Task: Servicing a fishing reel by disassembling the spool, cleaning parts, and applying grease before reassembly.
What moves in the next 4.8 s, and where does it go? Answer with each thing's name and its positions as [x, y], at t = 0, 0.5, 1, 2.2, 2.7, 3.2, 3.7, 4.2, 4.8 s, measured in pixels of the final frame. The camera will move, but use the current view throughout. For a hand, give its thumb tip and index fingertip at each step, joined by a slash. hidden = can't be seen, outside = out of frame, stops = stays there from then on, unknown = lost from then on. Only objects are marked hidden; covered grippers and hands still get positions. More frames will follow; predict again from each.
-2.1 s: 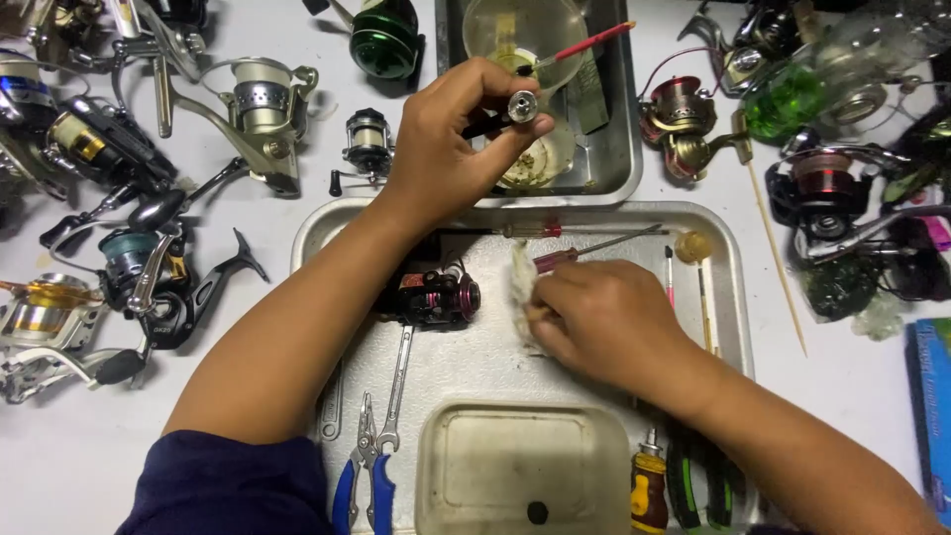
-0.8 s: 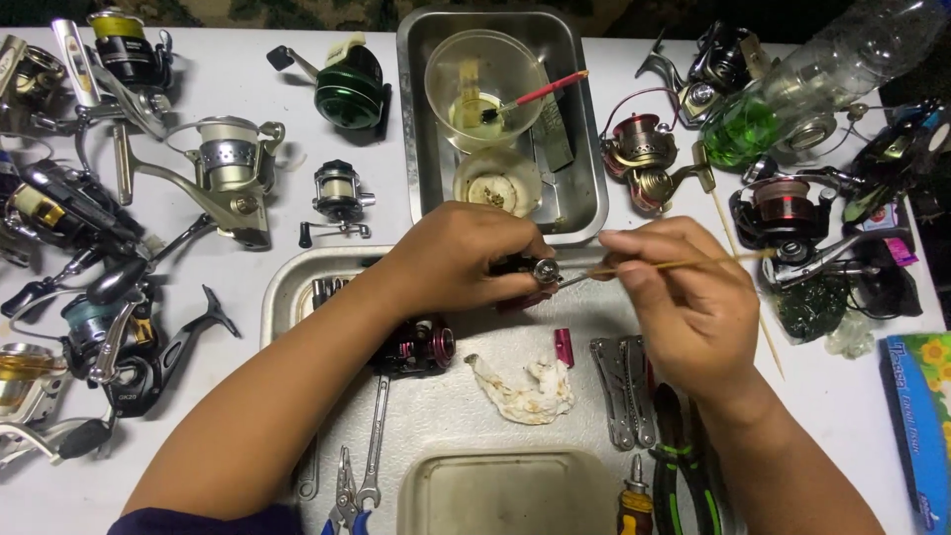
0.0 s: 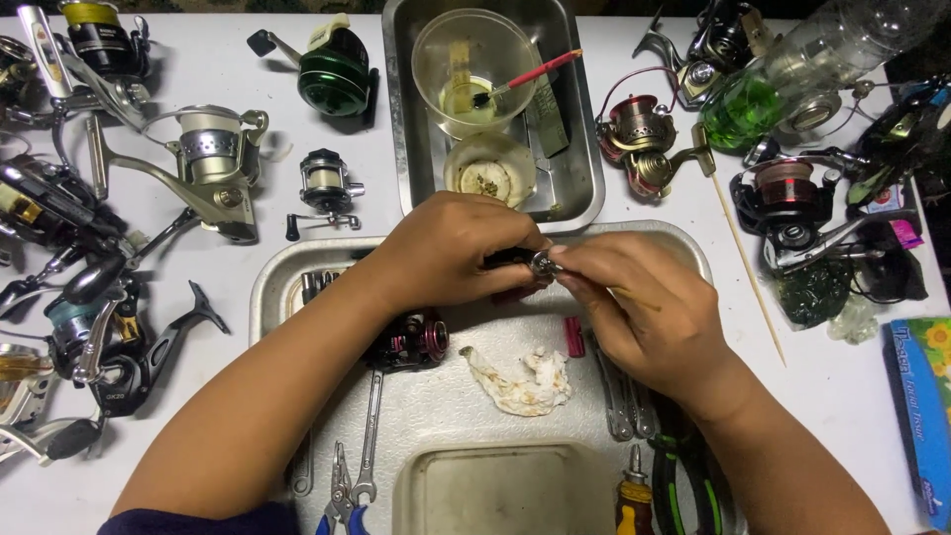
black and silver reel crank arm: [517, 259] [516, 261] [519, 246] [529, 225] [541, 196] [536, 208] [451, 227] [465, 198] [542, 217]
thin wooden grease stick: [612, 290] [676, 259] hidden [606, 290] stops
red metal handle knob: [574, 336] [574, 336] [574, 336] [574, 336] [574, 336] [574, 336] [574, 336] [554, 338] [596, 201]
left hand: [534, 273]/[539, 253] [529, 274]/[536, 253] [542, 284]/[529, 257] [512, 195]/[531, 127] [406, 88]/[452, 159] [502, 172]/[484, 193] [450, 154]/[488, 149] [462, 148]/[483, 170] [533, 228]/[534, 215]
right hand: [564, 274]/[556, 253] [618, 263]/[599, 242] [614, 300]/[593, 248] [608, 212]/[595, 198] [573, 230]/[563, 208] [582, 220]/[565, 209] [559, 237]/[529, 213] [549, 352]/[555, 335] [585, 227]/[596, 173]

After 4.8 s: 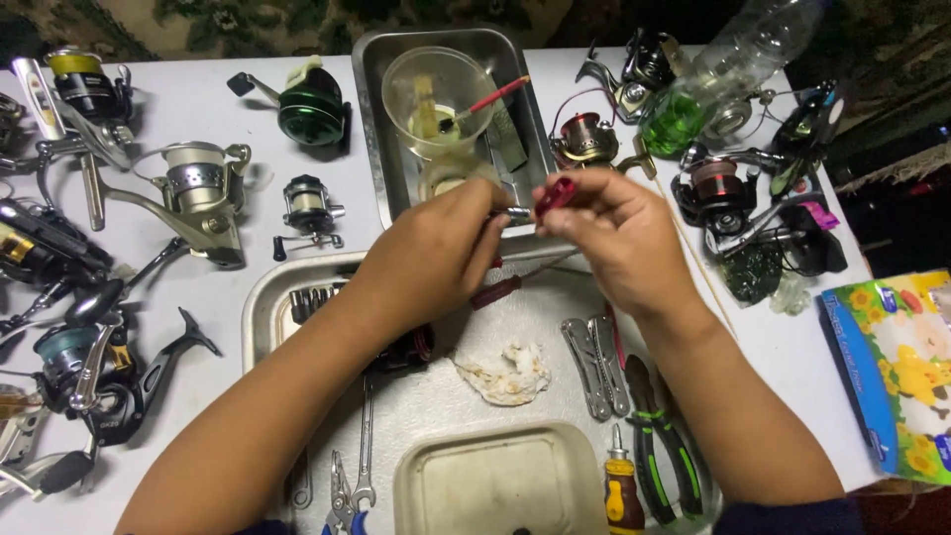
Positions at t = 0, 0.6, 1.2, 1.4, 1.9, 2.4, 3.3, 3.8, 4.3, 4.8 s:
black and silver reel crank arm: [510, 214] [512, 222] [507, 226] [510, 226] [510, 227] [510, 231] [511, 233] [500, 230] [504, 230] [509, 231]
red metal handle knob: [554, 198] [534, 227] [533, 232] [531, 233] [535, 234] [532, 235] [531, 236] [516, 232] [531, 244] [524, 234]
left hand: [503, 224]/[503, 213] [497, 227]/[502, 221] [508, 235]/[508, 209] [503, 234]/[499, 227] [505, 234]/[503, 219] [500, 239]/[506, 228] [499, 236]/[500, 231] [489, 232]/[489, 237] [499, 236]/[500, 239] [493, 233]/[496, 230]
right hand: [548, 221]/[553, 176] [530, 248]/[537, 211] [531, 247]/[536, 217] [530, 248]/[535, 220] [538, 246]/[541, 224] [536, 246]/[539, 226] [534, 246]/[536, 225] [522, 253]/[515, 220] [521, 249]/[526, 213] [564, 233]/[536, 221]

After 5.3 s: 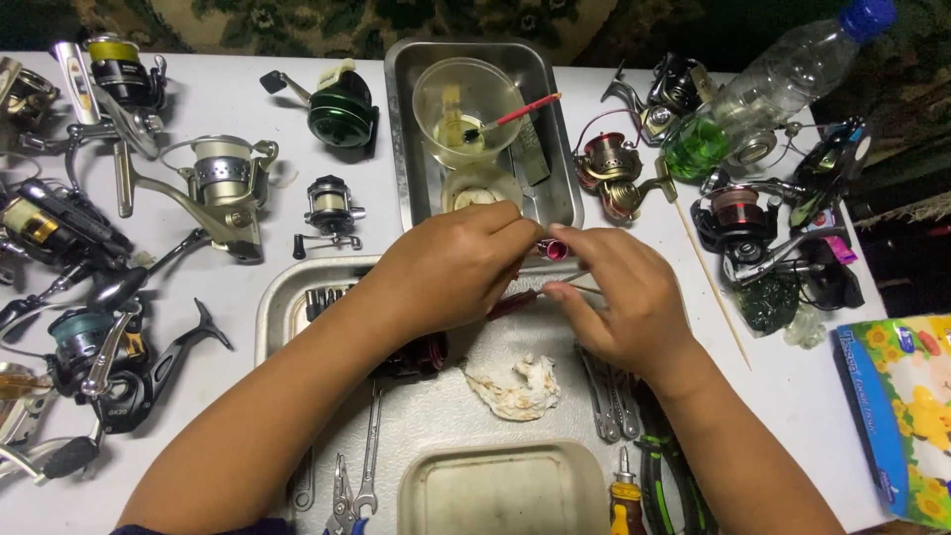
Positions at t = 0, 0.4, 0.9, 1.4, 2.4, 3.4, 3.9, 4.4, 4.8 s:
black and silver reel crank arm: [539, 247] [547, 257] [557, 269] [554, 269] [547, 270] [579, 260] [513, 295] [515, 340] [549, 341]
red metal handle knob: [554, 250] [562, 273] [576, 277] [577, 281] [592, 282] [635, 268] [575, 263] [592, 340] [609, 321]
silver adjustable wrench: [303, 486] [303, 486] [303, 486] [303, 486] [303, 486] [303, 486] [303, 486] [303, 486] [298, 464]
left hand: [522, 252]/[523, 248] [541, 271]/[539, 259] [543, 279]/[538, 276] [545, 267]/[548, 269] [546, 270]/[552, 279] [589, 277]/[583, 273] [534, 274]/[541, 266] [433, 353]/[426, 305] [296, 391]/[300, 332]
right hand: [544, 278]/[552, 226] [582, 245]/[562, 295] [558, 288]/[566, 256] [595, 250]/[573, 288] [569, 295]/[575, 254] [590, 282]/[602, 256] [658, 360]/[647, 306] [544, 339]/[548, 314] [576, 329]/[579, 313]

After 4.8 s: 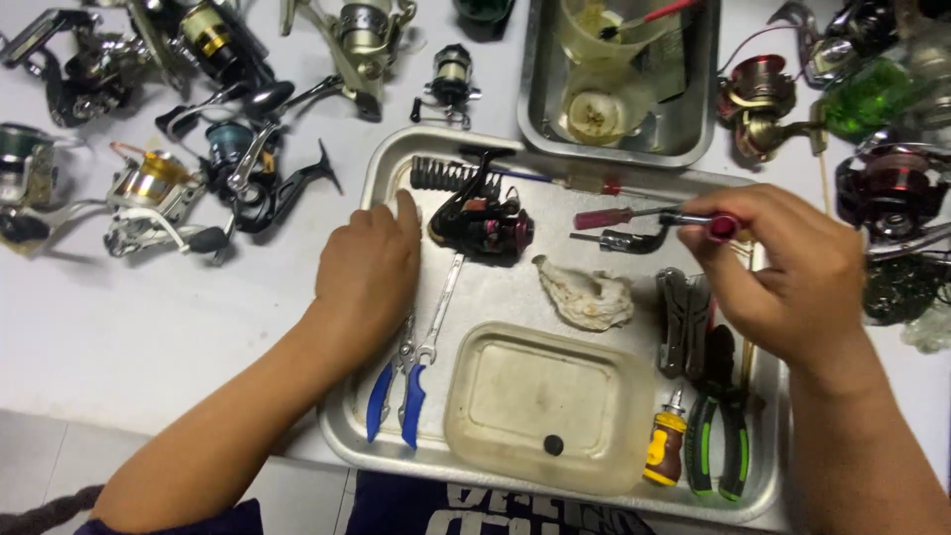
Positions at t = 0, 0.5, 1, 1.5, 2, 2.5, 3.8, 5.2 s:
black and silver reel crank arm: [648, 238] [667, 207] [689, 200] [727, 251] [757, 235] [774, 229] [741, 292] [728, 286]
red metal handle knob: [722, 227] [744, 186] [775, 167] [749, 165] [765, 158] [770, 150] [687, 206] [682, 212]
silver adjustable wrench: [389, 288] [393, 250] [398, 204] [626, 159] [691, 174] [706, 173] [671, 232] [680, 234]
left hand: [387, 244]/[401, 194] [398, 235]/[389, 193] [389, 216]/[410, 148] [625, 191]/[624, 187] [664, 200]/[682, 179] [678, 201]/[673, 223] [643, 256]/[631, 249] [649, 258]/[684, 209]
right hand: [682, 228]/[688, 216] [710, 202]/[699, 189] [740, 184]/[723, 167] [738, 181]/[723, 149] [764, 172]/[735, 150] [779, 162]/[746, 140] [712, 210]/[665, 193] [704, 201]/[656, 189]

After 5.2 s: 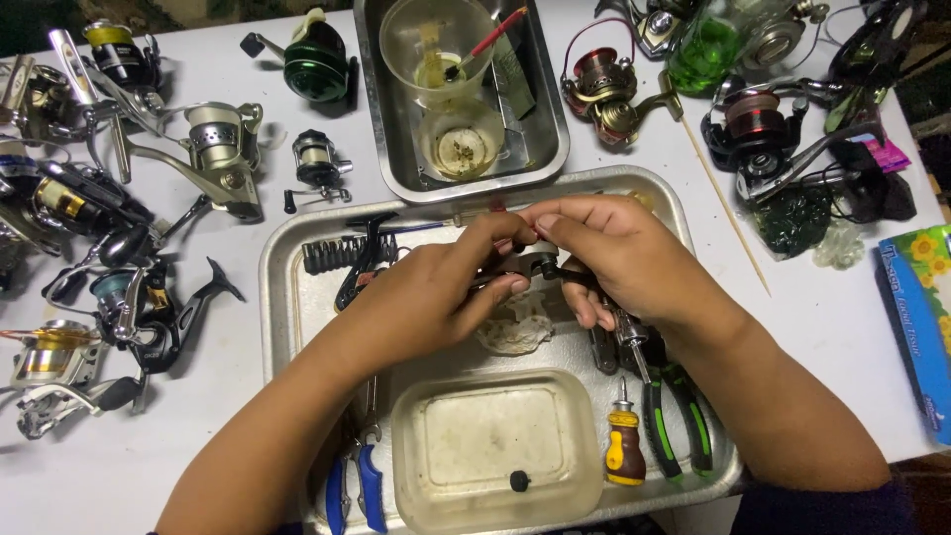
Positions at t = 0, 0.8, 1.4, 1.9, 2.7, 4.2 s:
black and silver reel crank arm: [597, 288] [589, 290] [582, 294] [547, 332] [542, 348] [540, 363]
red metal handle knob: [535, 233] [534, 231] [524, 230] [526, 267] hidden hidden
silver adjustable wrench: [513, 267] [514, 271] [517, 272] [516, 288] [516, 312] [535, 318]
left hand: [513, 288]/[527, 234] [522, 288]/[531, 231] [499, 292]/[532, 243] [503, 316]/[530, 296] [495, 327]/[533, 324] [520, 340]/[549, 347]
right hand: [545, 220]/[508, 217] [544, 214]/[504, 214] [542, 220]/[504, 212] [537, 250]/[509, 261] [530, 278]/[507, 292] [532, 281]/[535, 322]

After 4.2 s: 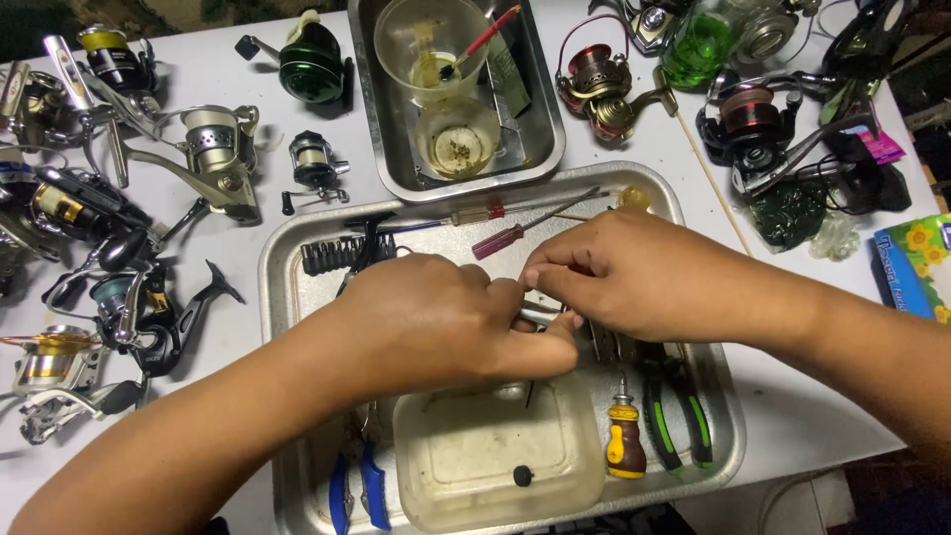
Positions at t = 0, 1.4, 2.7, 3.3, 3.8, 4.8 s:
black and silver reel crank arm: [538, 357] [540, 298] [585, 235] [594, 249] [579, 258] [537, 244]
red metal handle knob: hidden hidden [555, 149] [576, 179] [572, 193] [555, 190]
silver adjustable wrench: [532, 312] [516, 257] [378, 182] [209, 372] [269, 352] [276, 342]
left hand: [518, 334]/[546, 340] [461, 275]/[526, 270] [432, 205]/[437, 145] [293, 292]/[276, 249] [310, 298]/[307, 263] [301, 288]/[291, 262]
right hand: [529, 275]/[532, 316] [520, 219]/[531, 270] [568, 187]/[543, 133] [596, 210]/[561, 159] [609, 167]/[568, 186] [573, 198]/[518, 162]

